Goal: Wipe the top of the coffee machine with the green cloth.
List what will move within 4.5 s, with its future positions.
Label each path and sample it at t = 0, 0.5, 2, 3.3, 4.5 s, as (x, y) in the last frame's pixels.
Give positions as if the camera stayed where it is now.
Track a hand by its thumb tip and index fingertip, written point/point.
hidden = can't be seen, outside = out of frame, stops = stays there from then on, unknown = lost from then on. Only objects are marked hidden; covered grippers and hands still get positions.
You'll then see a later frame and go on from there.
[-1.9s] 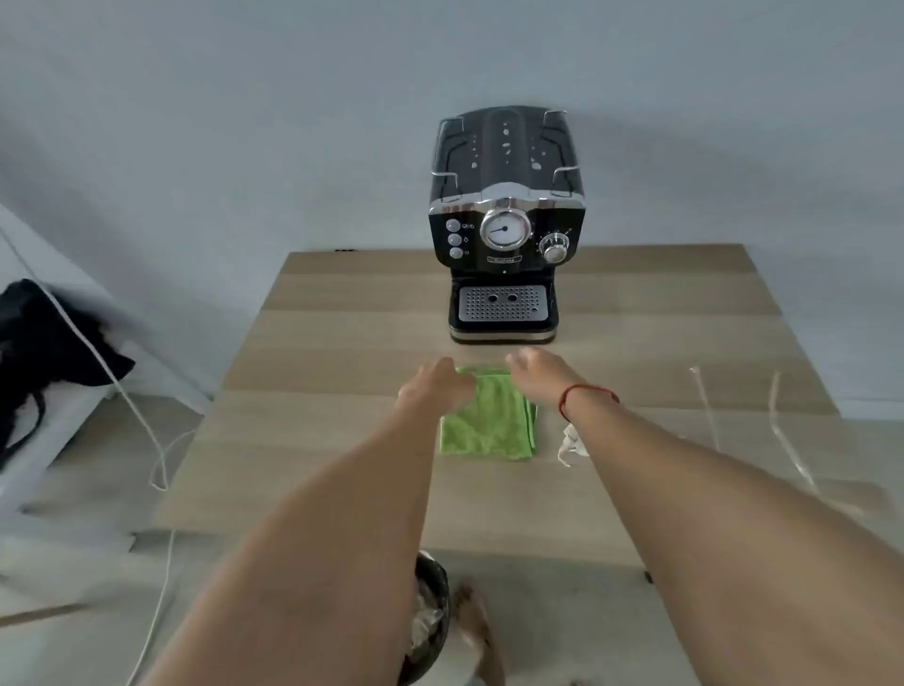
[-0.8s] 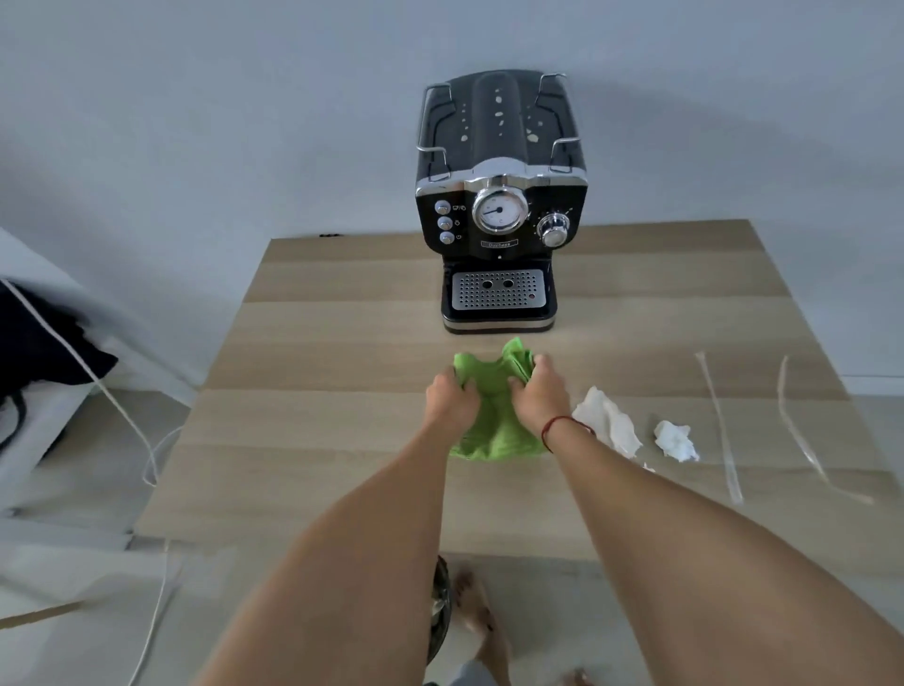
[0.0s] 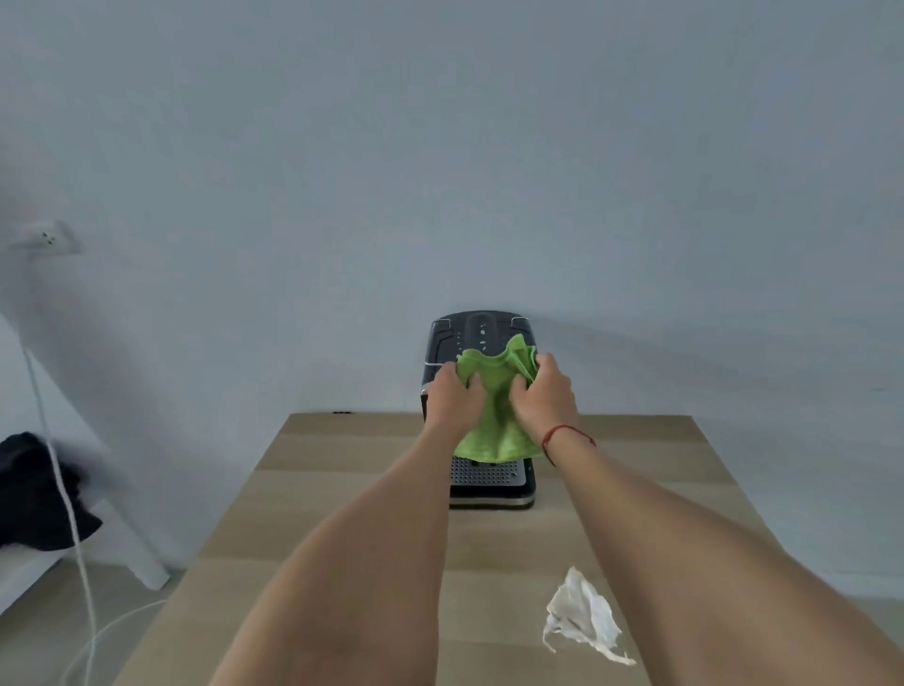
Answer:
green cloth: (497, 402) (501, 336) (500, 329) (501, 313) (504, 331)
left hand: (472, 375)/(468, 379) (483, 319)/(477, 334) (431, 326)/(434, 335) stops
right hand: (521, 378)/(528, 366) (531, 316)/(537, 306) (476, 325)/(475, 310) (468, 312)/(468, 308) (482, 330)/(508, 324)

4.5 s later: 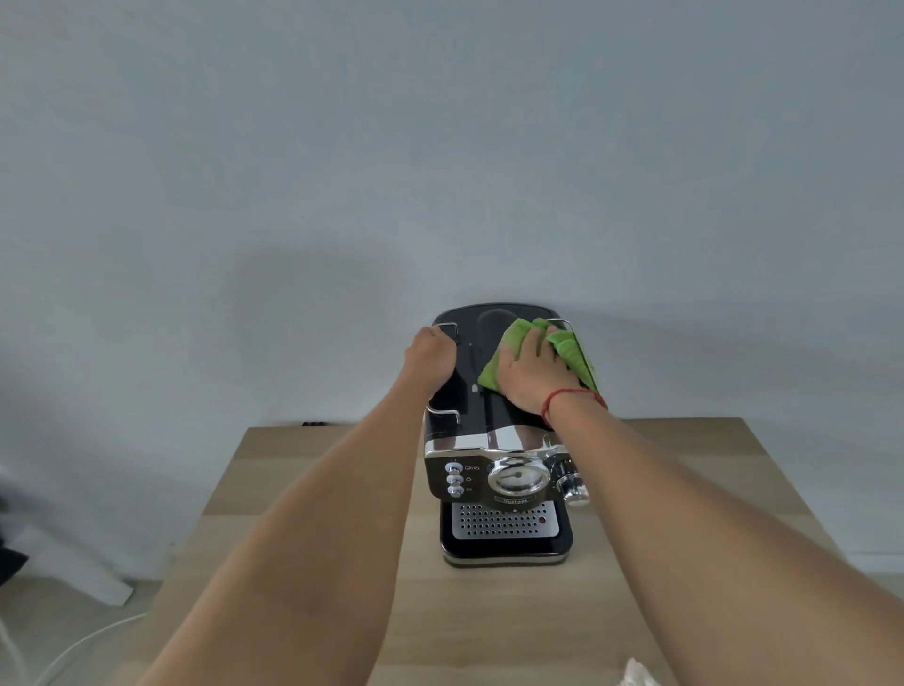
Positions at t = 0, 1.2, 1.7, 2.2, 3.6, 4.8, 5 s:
green cloth: (544, 351) (527, 317) (544, 312) (540, 351) (543, 347) (516, 343) (495, 334)
left hand: (431, 331)/(436, 340) (430, 330)/(434, 336) (431, 331)/(434, 337) (431, 331)/(438, 339) (430, 331)/(438, 341) (523, 336)/(500, 320) (534, 314)/(501, 294)
right hand: (507, 345)/(539, 328) (482, 312)/(496, 301) (514, 302)/(517, 314) (490, 345)/(489, 328) (492, 347)/(496, 320) (575, 324)/(565, 342) (577, 329)/(560, 341)

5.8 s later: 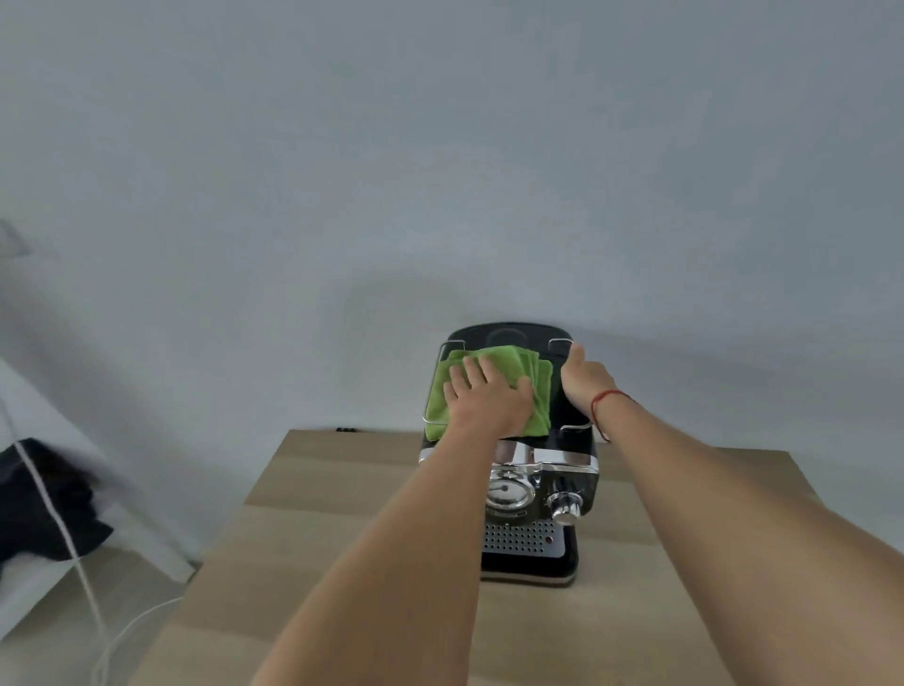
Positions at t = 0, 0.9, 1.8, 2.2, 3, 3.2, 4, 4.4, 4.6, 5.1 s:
green cloth: (492, 385) (479, 375) (509, 371) (510, 369) (501, 334) (503, 356) (469, 464) (462, 453) (446, 447) (494, 460)
left hand: (522, 379)/(482, 353) (521, 365)/(476, 345) (548, 368)/(551, 345) (550, 366)/(549, 341) (520, 327)/(480, 311) (536, 348)/(511, 322) (489, 471)/(472, 440) (476, 452)/(432, 425) (437, 444)/(438, 458) (496, 458)/(499, 459)
right hand: (577, 345)/(577, 375) (580, 345)/(577, 369) (586, 353)/(576, 376) (585, 353)/(575, 376) (585, 357)/(570, 378) (586, 353)/(576, 377) (589, 392)/(594, 384) (584, 380)/(584, 391) stops

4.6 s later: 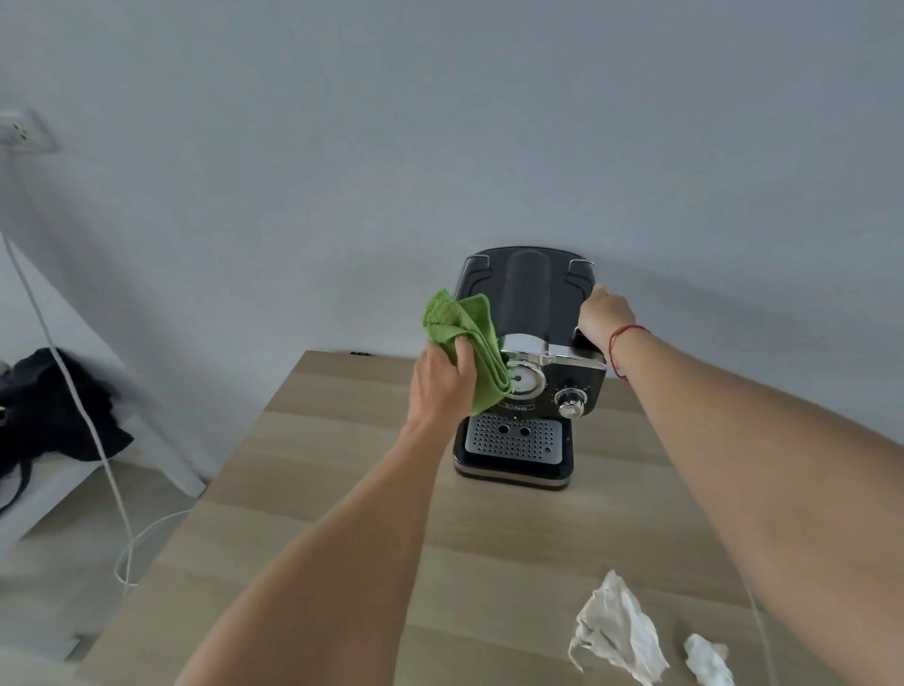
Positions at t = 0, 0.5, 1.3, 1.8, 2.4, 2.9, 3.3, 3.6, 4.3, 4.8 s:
green cloth: (469, 344) (520, 350) (490, 283) (522, 323) (515, 270) (516, 314) (521, 331) (529, 332) (535, 352) (524, 407)
left hand: (462, 339)/(460, 355) (519, 346)/(519, 351) (534, 262)/(464, 259) (558, 321)/(544, 282) (547, 250)/(522, 241) (568, 295)/(558, 284) (516, 285)/(506, 286) (521, 287)/(520, 278) (519, 321)/(512, 328) (538, 393)/(504, 397)
right hand: (603, 294)/(598, 309) (603, 294)/(597, 311) (605, 286)/(590, 308) (608, 287)/(597, 311) (607, 290)/(585, 311) (608, 287)/(583, 309) (544, 286)/(578, 313) (550, 289)/(574, 309) (568, 334)/(563, 325) (549, 399)/(545, 405)

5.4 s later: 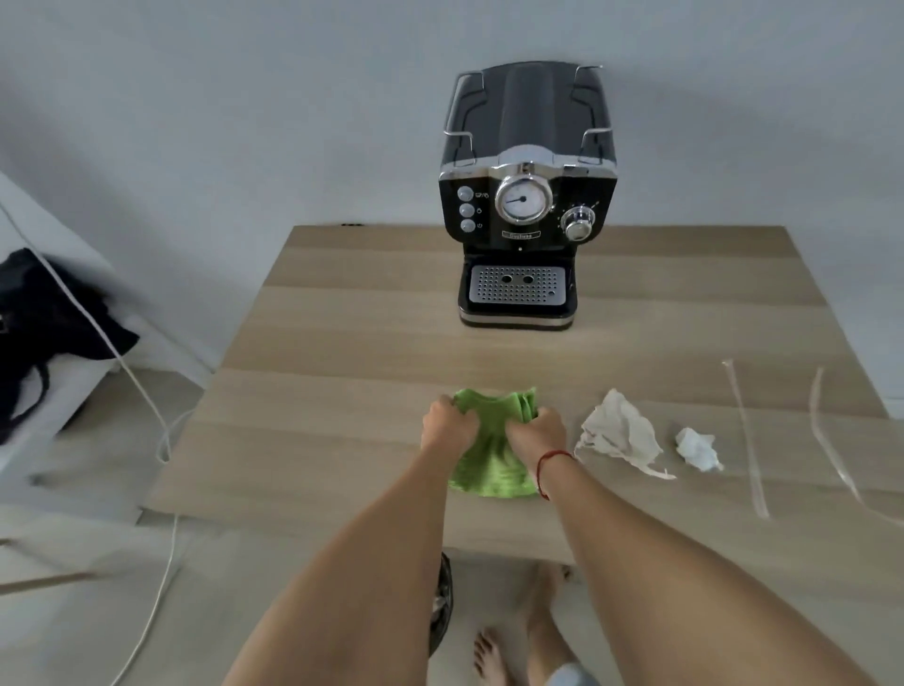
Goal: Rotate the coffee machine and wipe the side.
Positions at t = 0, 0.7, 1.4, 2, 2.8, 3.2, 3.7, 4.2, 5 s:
left hand: (466, 414)/(456, 406) (482, 439)/(464, 402) (500, 180)/(461, 187) (508, 132)/(439, 146) (483, 132)/(443, 135) (484, 117)/(419, 95) (531, 103)/(424, 95) (514, 95)/(444, 69) (529, 86)/(473, 102)
right hand: (509, 427)/(513, 425) (510, 449)/(512, 410) (597, 192)/(584, 193) (618, 100)/(604, 118) (591, 127)/(570, 139) (590, 92)/(595, 106) (614, 84)/(597, 88) (608, 96)/(598, 117) (605, 93)/(609, 100)

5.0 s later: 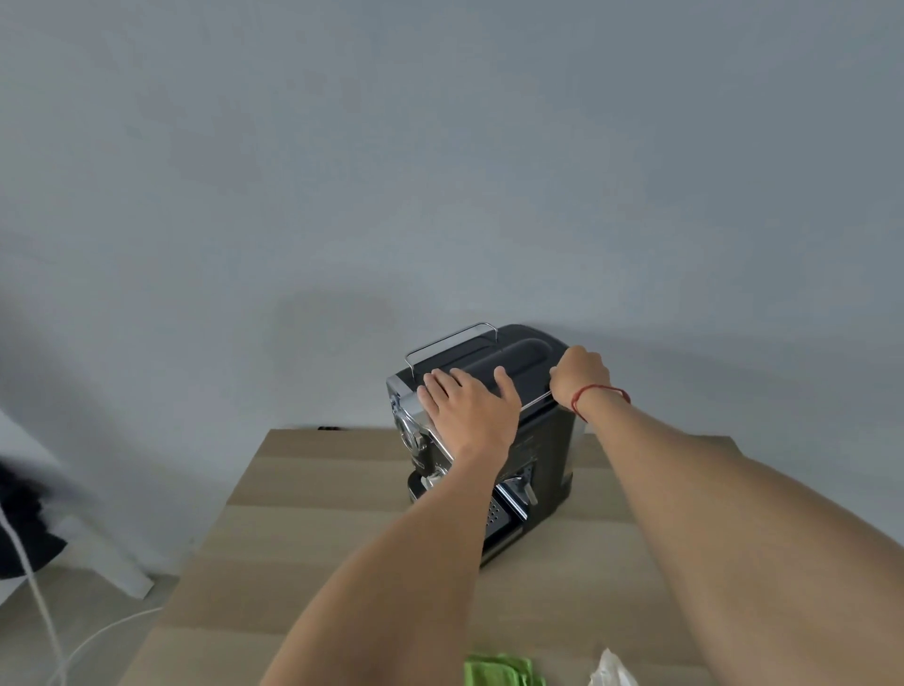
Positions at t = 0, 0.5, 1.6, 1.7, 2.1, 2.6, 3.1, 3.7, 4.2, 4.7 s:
green cloth: (501, 672) (501, 672) (501, 672) (501, 672) (501, 672) outside (478, 652) (577, 403) (550, 412) (518, 423)
black coffee machine: (501, 438) (496, 437) (456, 417) stops
left hand: (497, 372)/(448, 371) (500, 375)/(485, 390) (429, 351)/(423, 371) (430, 354)/(427, 369) (423, 360)/(411, 355) (444, 664)/(415, 659) (452, 656)/(451, 668) (544, 379)/(545, 410) (528, 342)/(522, 343) (521, 337)/(512, 333)
right hand: (560, 369)/(564, 369) (555, 368)/(561, 374) (496, 372)/(496, 385) (492, 366)/(498, 367) (487, 393)/(503, 381) outside/(529, 658) (492, 652)/(491, 658) (611, 397)/(602, 396) (595, 377)/(574, 398) (561, 387)/(538, 386)

